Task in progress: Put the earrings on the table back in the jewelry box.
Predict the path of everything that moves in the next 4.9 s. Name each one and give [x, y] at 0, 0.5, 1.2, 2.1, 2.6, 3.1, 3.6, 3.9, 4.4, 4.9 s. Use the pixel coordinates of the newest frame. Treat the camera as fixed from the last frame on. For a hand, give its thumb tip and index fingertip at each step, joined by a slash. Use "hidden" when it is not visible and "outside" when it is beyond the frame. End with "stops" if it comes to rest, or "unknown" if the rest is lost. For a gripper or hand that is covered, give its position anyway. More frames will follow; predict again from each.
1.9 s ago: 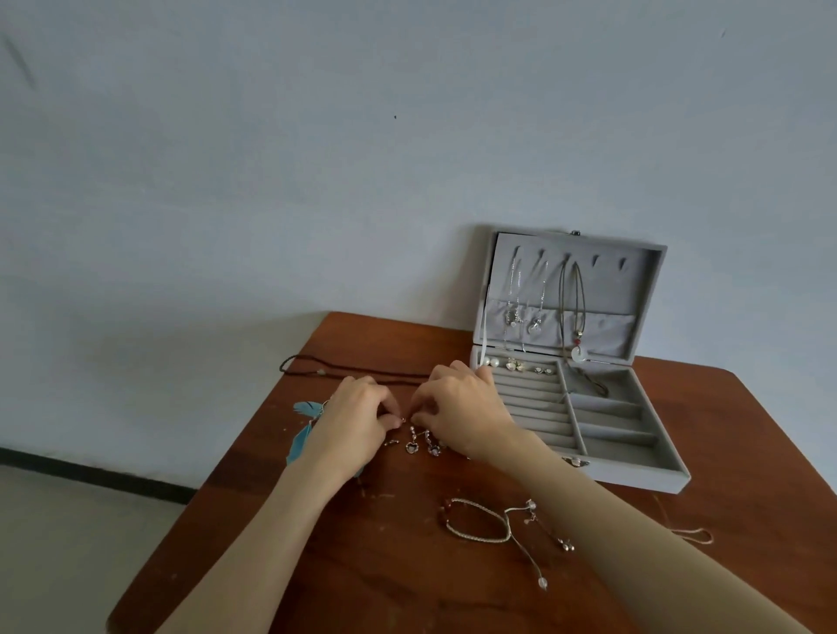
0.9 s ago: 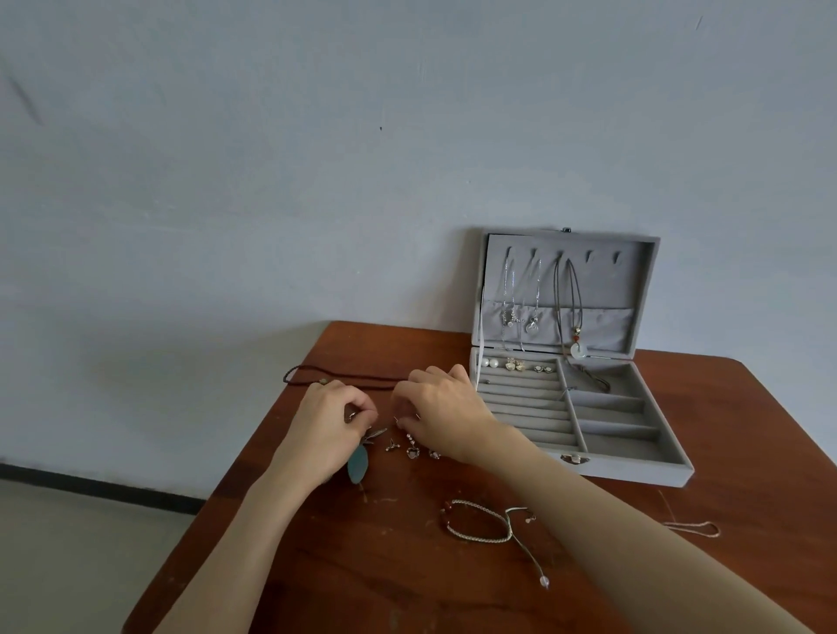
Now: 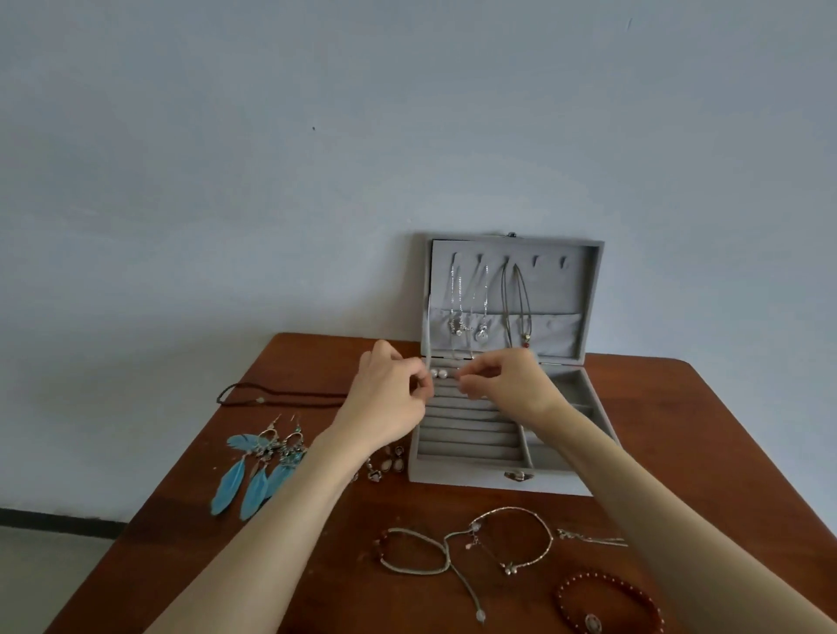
tiny silver stud earring: [458, 378] [463, 378] [455, 374] [438, 389] [435, 389] [435, 390] hidden hidden hidden hidden
small shiny stud earring: hidden hidden hidden hidden hidden hidden [368, 441] [368, 441] [363, 438] [434, 394]
left hand: [428, 383]/[431, 386] [431, 376]/[431, 372] [439, 371]/[438, 365] [424, 354]/[427, 352] [428, 378]/[426, 358] [428, 380]/[425, 359] [361, 409]/[365, 380] [348, 418]/[360, 396] [349, 420]/[358, 407] [376, 424]/[373, 423]
right hand: [458, 379]/[453, 376] [469, 376]/[462, 377] [463, 372]/[453, 373] [442, 376]/[436, 377] [441, 368]/[440, 373] [444, 370]/[438, 366] [426, 402]/[413, 387] [377, 415]/[369, 411] [361, 420]/[359, 420] [433, 393]/[431, 397]

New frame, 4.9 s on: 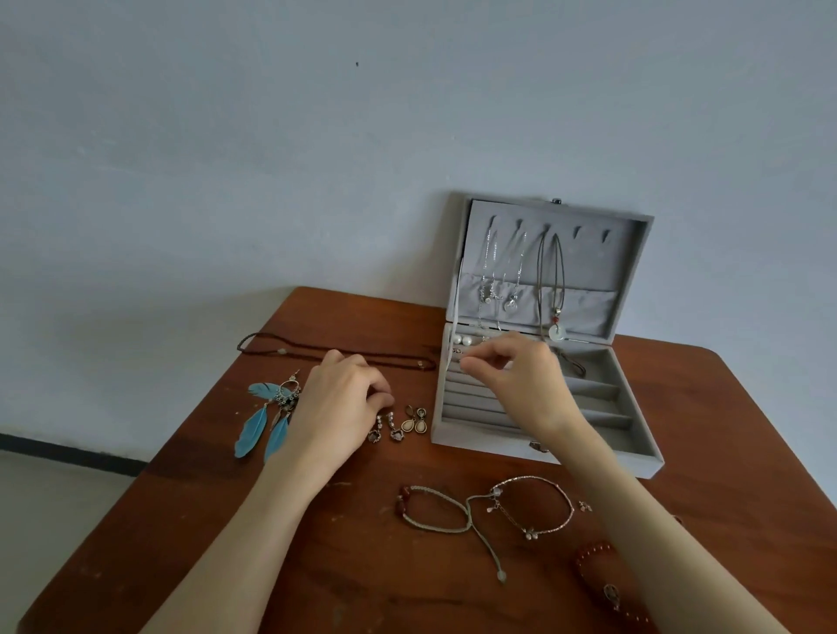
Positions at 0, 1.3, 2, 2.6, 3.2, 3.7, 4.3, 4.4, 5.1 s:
cream teardrop earring: [408, 424] [408, 424] [408, 424] [408, 424] [408, 424] [408, 424] [457, 395] [465, 390] [521, 358]
cream teardrop earring: [421, 424] [421, 424] [421, 424] [421, 424] [421, 424] [452, 408] [496, 386] [513, 378] [581, 352]
small shiny stud earring: [391, 399] [485, 353] [479, 350] [478, 354] hidden hidden hidden hidden hidden
small shiny stud earring: [462, 359] [497, 352] [493, 350] [487, 353] hidden hidden hidden hidden hidden
left hand: [398, 384]/[394, 383] [488, 340]/[485, 338] [478, 339]/[485, 338] [463, 343]/[485, 333] [383, 372]/[396, 354] [393, 387]/[404, 376] [422, 396]/[413, 391] [425, 394]/[416, 397] [522, 338]/[533, 341]
right hand: [460, 358]/[458, 362] [499, 344]/[492, 350] [495, 339]/[488, 344] [495, 340]/[495, 340] [447, 385]/[436, 374] [420, 390]/[426, 376] [492, 357]/[490, 364] [506, 350]/[504, 357] [573, 322]/[551, 331]

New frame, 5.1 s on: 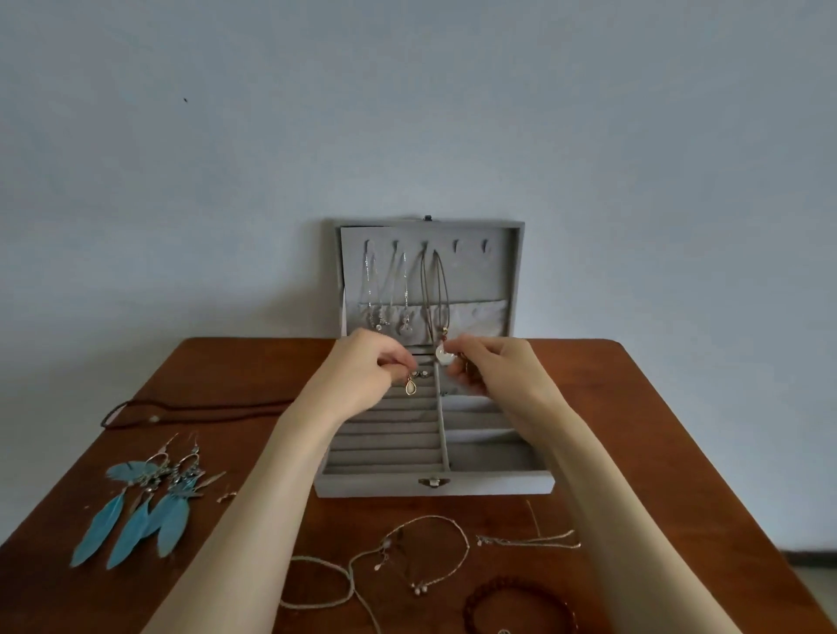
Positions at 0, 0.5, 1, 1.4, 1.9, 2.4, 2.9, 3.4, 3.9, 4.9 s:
cream teardrop earring: [411, 386] [420, 403] [425, 392] [427, 391] [425, 392] [428, 393] [427, 392] stops
cream teardrop earring: [468, 370] [459, 377] [470, 381] [459, 379] [468, 420] [465, 419] [462, 417] [459, 415] [421, 407] [431, 393]
left hand: [411, 364]/[425, 365] [417, 381]/[434, 387] [415, 370]/[426, 373] [421, 367]/[416, 367] [425, 370]/[424, 364] [433, 377]/[423, 370] [424, 382]/[436, 373] [407, 380]/[425, 377] [403, 375]/[424, 364] [425, 383]/[422, 369]
right hand: [457, 340]/[439, 352] [456, 359]/[449, 355] [452, 365]/[462, 361] [452, 378]/[456, 372] [461, 377]/[453, 373] [465, 409]/[467, 406] [465, 405]/[457, 406] [458, 392]/[449, 398] [418, 392]/[415, 393] [428, 375]/[426, 375]

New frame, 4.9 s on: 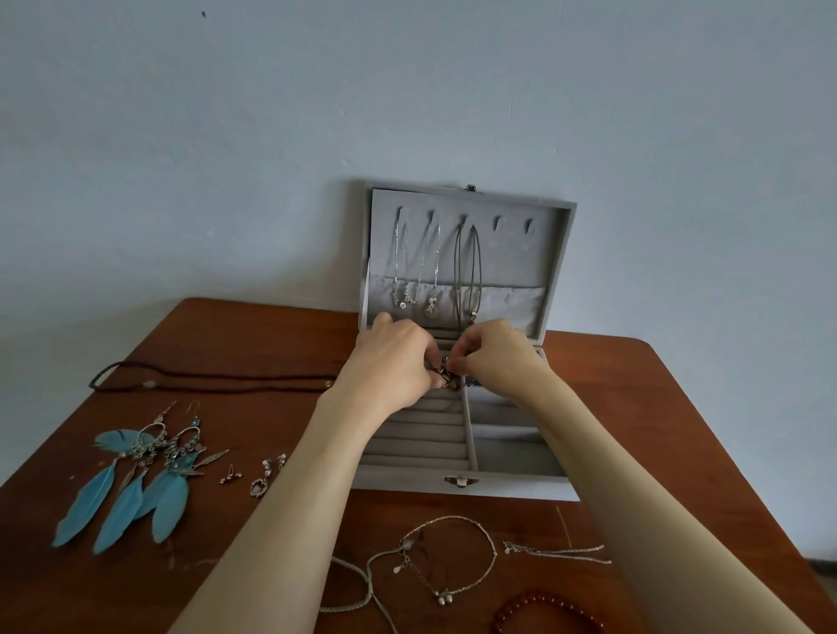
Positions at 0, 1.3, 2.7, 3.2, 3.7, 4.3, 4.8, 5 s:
silver ring-drop earring: [259, 485] [259, 485] hidden [386, 423] [385, 394] stops
silver ring-drop earring: [281, 461] [281, 461] [439, 413] [426, 445] [423, 399] stops
left hand: [448, 370]/[444, 354] [267, 446]/[272, 423] [382, 382]/[388, 367] [384, 400]/[393, 398] [400, 362]/[380, 367] [386, 375]/[397, 369] [381, 369]/[371, 373] [386, 366]/[373, 357]
right hand: [450, 361]/[451, 363] [274, 436]/[287, 428] [440, 386]/[428, 387] [430, 409]/[420, 412] [431, 368]/[414, 368] [430, 371]/[410, 369] [420, 364]/[416, 371] [420, 363]/[413, 368]

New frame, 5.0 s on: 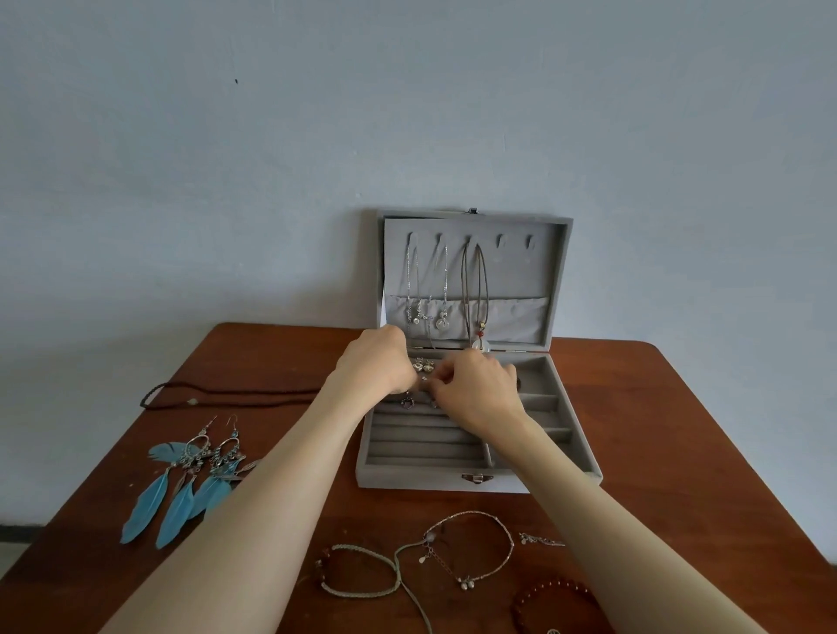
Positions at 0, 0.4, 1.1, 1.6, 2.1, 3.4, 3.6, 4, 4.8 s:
small metal stud earring: hidden hidden [264, 484] [264, 484] hidden [395, 373] [392, 373] [389, 385] [396, 388]
small metal stud earring: hidden hidden [275, 480] [281, 466] [288, 453] [445, 373] [449, 371] [447, 373] [443, 382]
left hand: [403, 376]/[391, 369] [415, 392]/[420, 376] [381, 377]/[396, 361] [253, 389]/[272, 378] [266, 419]/[283, 415] [401, 367]/[393, 365] [398, 367]/[387, 363] [389, 365]/[385, 366] [391, 366]/[383, 372]
right hand: [435, 373]/[429, 378] [444, 388]/[422, 373] [425, 389]/[413, 360] [267, 468]/[265, 450] [286, 439]/[289, 434] [447, 370]/[441, 372] [451, 365]/[446, 368] [448, 369]/[444, 372] [442, 377]/[440, 383]

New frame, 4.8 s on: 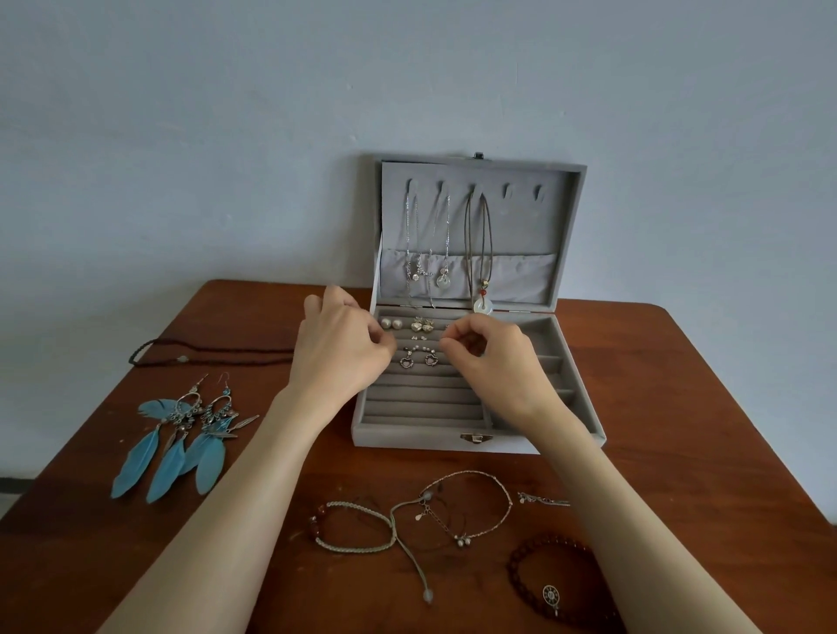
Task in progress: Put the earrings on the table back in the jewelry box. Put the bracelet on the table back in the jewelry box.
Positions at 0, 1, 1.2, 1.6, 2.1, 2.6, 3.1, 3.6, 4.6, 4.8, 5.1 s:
pale cord bracelet with red beads: [354, 527] [354, 527] [354, 527] [354, 527] [354, 527] [354, 527] [447, 431] [523, 339] [517, 316] [514, 346] [514, 346]
small metal stud earring: [442, 341] [412, 339] [394, 338] [394, 345] stops
left hand: [388, 324]/[380, 332] [385, 351]/[373, 300] [383, 351]/[380, 309] [383, 354]/[395, 312] [365, 349]/[372, 314] [347, 412]/[366, 409] [453, 439]/[455, 435] [499, 333]/[497, 319] [489, 319]/[484, 303] [476, 348]/[485, 333] [474, 435]/[482, 430]
right hand: [441, 336]/[440, 342] [406, 335]/[406, 341] [389, 335]/[396, 334] [384, 347]/[403, 338] [382, 355]/[388, 364] [357, 487]/[366, 482] [448, 403]/[450, 413] [540, 339]/[539, 343] [549, 315]/[545, 313] [546, 348]/[538, 346] [491, 453]/[496, 457]

